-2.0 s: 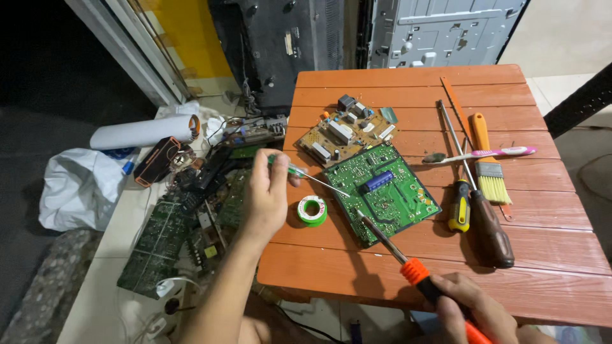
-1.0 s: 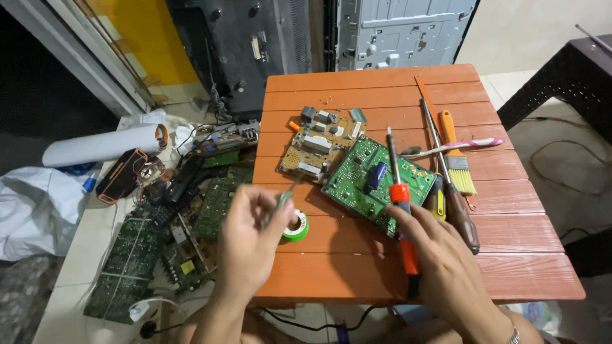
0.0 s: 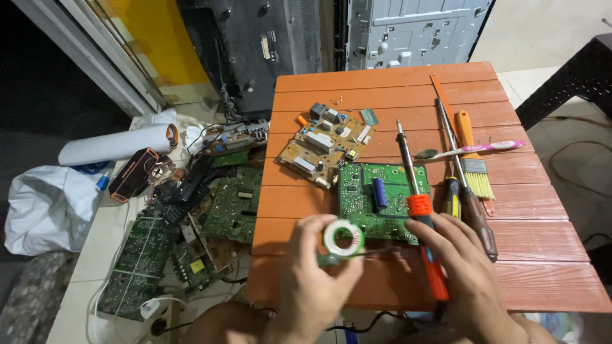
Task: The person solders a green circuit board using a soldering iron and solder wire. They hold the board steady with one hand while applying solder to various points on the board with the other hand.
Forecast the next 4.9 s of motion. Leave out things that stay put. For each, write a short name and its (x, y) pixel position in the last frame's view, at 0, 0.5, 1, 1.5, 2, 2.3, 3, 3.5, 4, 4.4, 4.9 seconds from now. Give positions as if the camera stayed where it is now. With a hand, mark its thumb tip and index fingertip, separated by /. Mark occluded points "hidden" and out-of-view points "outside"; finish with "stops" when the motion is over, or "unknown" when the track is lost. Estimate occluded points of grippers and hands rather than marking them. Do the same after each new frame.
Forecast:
green circuit board with blue capacitor: (382, 202) (393, 200) (393, 200) (393, 200) (393, 200) (393, 200) (393, 200) (378, 176) (371, 162) stops
orange and black soldering iron: (420, 207) (430, 200) (446, 208) (502, 261) (496, 293) (491, 291) (503, 258) (415, 167) (454, 226) (449, 234) (448, 232)
green spool of solder wire: (342, 239) (387, 253) (404, 267) (370, 254) (377, 250) (379, 251) (362, 224) (347, 192) (346, 187) (350, 197) (355, 202)
small green-handled screwdriver: (346, 257) (380, 277) (361, 271) (347, 261) (352, 265) (355, 268) (339, 235) (331, 214) (323, 194) (330, 202) (332, 205)
pink and white toothbrush: (471, 149) (471, 149) (471, 149) (471, 149) (471, 149) (471, 149) (471, 149) (475, 146) (477, 134) stops
left hand: (358, 252)/(334, 224) (398, 264)/(379, 228) (381, 275)/(408, 257) (362, 248)/(377, 240) (369, 248)/(379, 241) (372, 250)/(381, 245) (359, 220)/(368, 209) (350, 188)/(354, 180) (347, 186)/(358, 181) (352, 196)/(362, 194) (352, 199)/(363, 198)
right hand: (409, 326)/(412, 225) (411, 242)/(430, 221) (437, 237)/(446, 230) (541, 292)/(530, 264) (539, 322)/(513, 295) (527, 317)/(507, 292) (547, 297)/(527, 261) (402, 217)/(397, 179) (483, 261)/(468, 230) (483, 263)/(463, 239) (480, 256)/(461, 236)

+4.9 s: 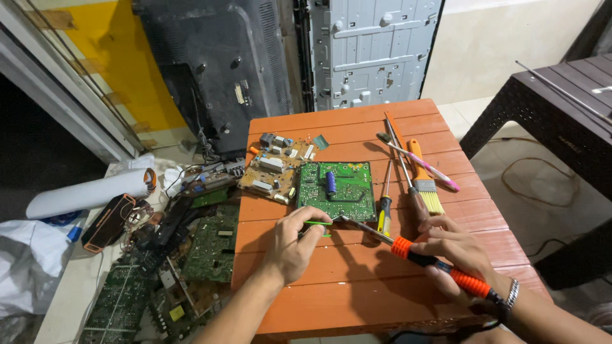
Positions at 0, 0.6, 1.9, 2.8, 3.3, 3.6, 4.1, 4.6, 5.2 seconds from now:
green spool of solder wire: (318, 229) (321, 229) (328, 228) (329, 227) (332, 225) (331, 224) (311, 216) (317, 220) (292, 227)
small green-handled screwdriver: (302, 234) (305, 235) (313, 234) (315, 234) (319, 233) (319, 233) (309, 236) (317, 240) (297, 256)
left hand: (319, 227)/(330, 225) (323, 228)/(332, 225) (329, 229)/(338, 223) (331, 229)/(340, 222) (336, 228)/(342, 221) (336, 225)/(341, 218) (318, 219)/(312, 199) (322, 226)/(319, 207) (297, 236)/(287, 215)

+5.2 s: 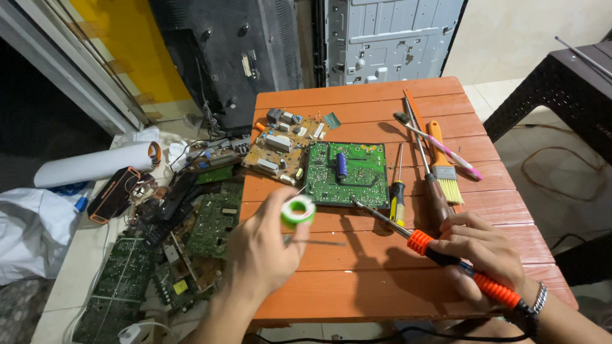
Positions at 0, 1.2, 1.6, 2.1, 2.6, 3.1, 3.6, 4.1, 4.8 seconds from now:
green circuit board with blue capacitor: (347, 175) (343, 171) (337, 172) (346, 183) (346, 198) stops
orange and black soldering iron: (420, 243) (461, 196) (454, 203) (428, 207) (458, 219) (441, 242) (432, 241) stops
green spool of solder wire: (297, 210) (296, 255) stops
small green-handled screwdriver: (301, 241) (343, 120) (346, 138) (352, 164) (357, 190) (355, 177) (350, 186) (349, 185) (357, 174)
left hand: (303, 220)/(293, 197) (354, 145)/(325, 140) (317, 165)/(295, 175) (328, 157)/(320, 155) (362, 203)/(353, 191) (361, 179)/(352, 179) (356, 182)/(343, 186) (353, 179)/(340, 186) (365, 197)/(350, 182)
right hand: (452, 267)/(433, 249) (468, 248)/(457, 212) (471, 254)/(453, 214) (440, 244)/(428, 217) (479, 271)/(463, 231) (469, 274)/(458, 243) (457, 267)/(446, 244) (457, 267)/(445, 242) (459, 273)/(446, 243)

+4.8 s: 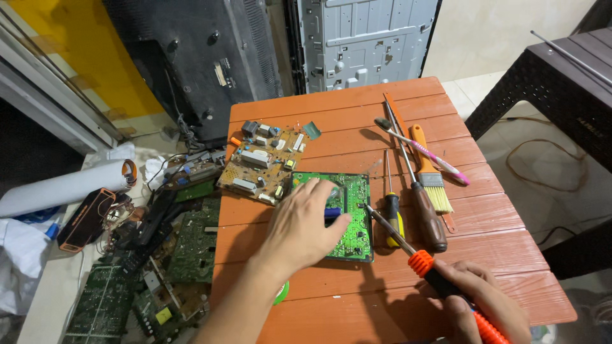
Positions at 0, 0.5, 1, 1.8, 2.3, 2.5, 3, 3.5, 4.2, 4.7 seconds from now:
small green-handled screwdriver: (339, 190) (342, 193) (343, 193) (343, 193) (343, 193) (343, 192) (344, 189) (340, 190) (340, 211) (350, 230)
left hand: (349, 216)/(332, 200) (344, 217)/(327, 210) (346, 215)/(328, 210) (345, 214)/(326, 210) (346, 214)/(328, 209) (346, 214)/(328, 209) (352, 208)/(333, 198) (339, 197)/(334, 188) (340, 219)/(329, 218) (353, 237)/(343, 248)
right hand: (454, 299)/(438, 263) (454, 296)/(439, 262) (454, 298)/(436, 265) (465, 299)/(440, 266) (463, 292)/(440, 262) (457, 297)/(437, 264) (447, 306)/(437, 267) (449, 311)/(441, 266) (448, 307)/(437, 263) (444, 307)/(434, 261)

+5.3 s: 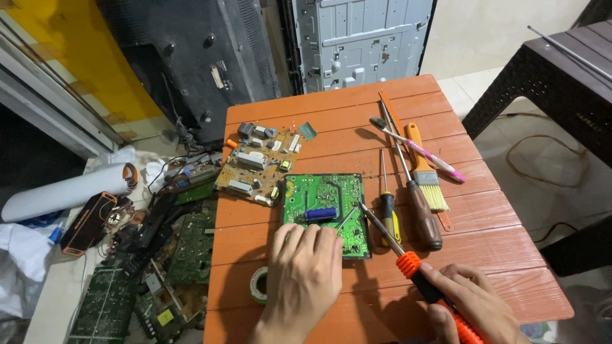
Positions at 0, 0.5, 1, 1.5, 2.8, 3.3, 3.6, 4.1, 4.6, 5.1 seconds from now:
orange and black soldering iron: (408, 265) (411, 263) (410, 263) (410, 263) (403, 260) (397, 260) (406, 258) (466, 267) (414, 280) (388, 278)
small green-handled screwdriver: (339, 226) (339, 226) (339, 228) hidden hidden hidden hidden (326, 202) (280, 194) (277, 195)
left hand: (340, 237)/(334, 241) (338, 241)/(332, 243) (341, 241)/(332, 244) (326, 230)/(324, 225) (323, 227)/(317, 207) (323, 228)/(317, 207) (324, 230)/(316, 204) (299, 216)/(322, 201) (293, 201)/(279, 199) (293, 198)/(268, 195)
right hand: (438, 303)/(427, 261) (440, 304)/(429, 261) (442, 301)/(427, 262) (440, 302)/(428, 262) (421, 285)/(422, 261) (411, 291)/(416, 262) (422, 290)/(427, 257) (503, 312)/(490, 271) (458, 315)/(435, 283) (431, 302)/(415, 271)

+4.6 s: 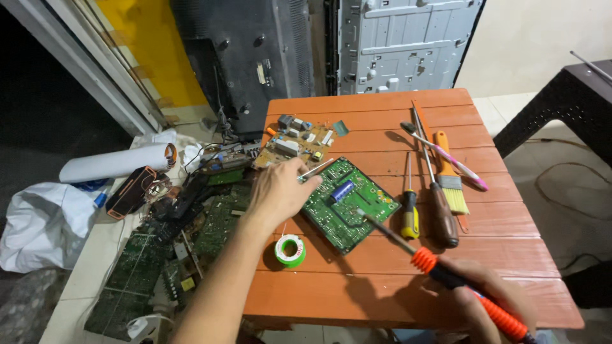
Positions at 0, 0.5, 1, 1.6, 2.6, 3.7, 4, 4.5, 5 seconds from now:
orange and black soldering iron: (425, 260) (400, 259) (392, 261) (398, 262) (395, 267) (400, 258) stops
small green-handled screwdriver: (308, 174) (304, 175) (304, 176) (305, 177) (304, 177) (295, 169) (296, 233) (303, 238) (302, 239)
left hand: (319, 181)/(306, 179) (318, 180)/(296, 174) (319, 182)/(295, 178) (318, 182)/(295, 178) (319, 181)/(295, 179) (291, 172)/(281, 174) (284, 244)/(279, 250) (296, 246)/(292, 251) (294, 247)/(295, 241)
right hand: (462, 293)/(444, 266) (437, 284)/(426, 256) (427, 288)/(409, 261) (432, 284)/(418, 261) (427, 290)/(411, 264) (436, 276)/(420, 256) (437, 276)/(424, 258) (434, 279)/(419, 261) (431, 280)/(414, 262)

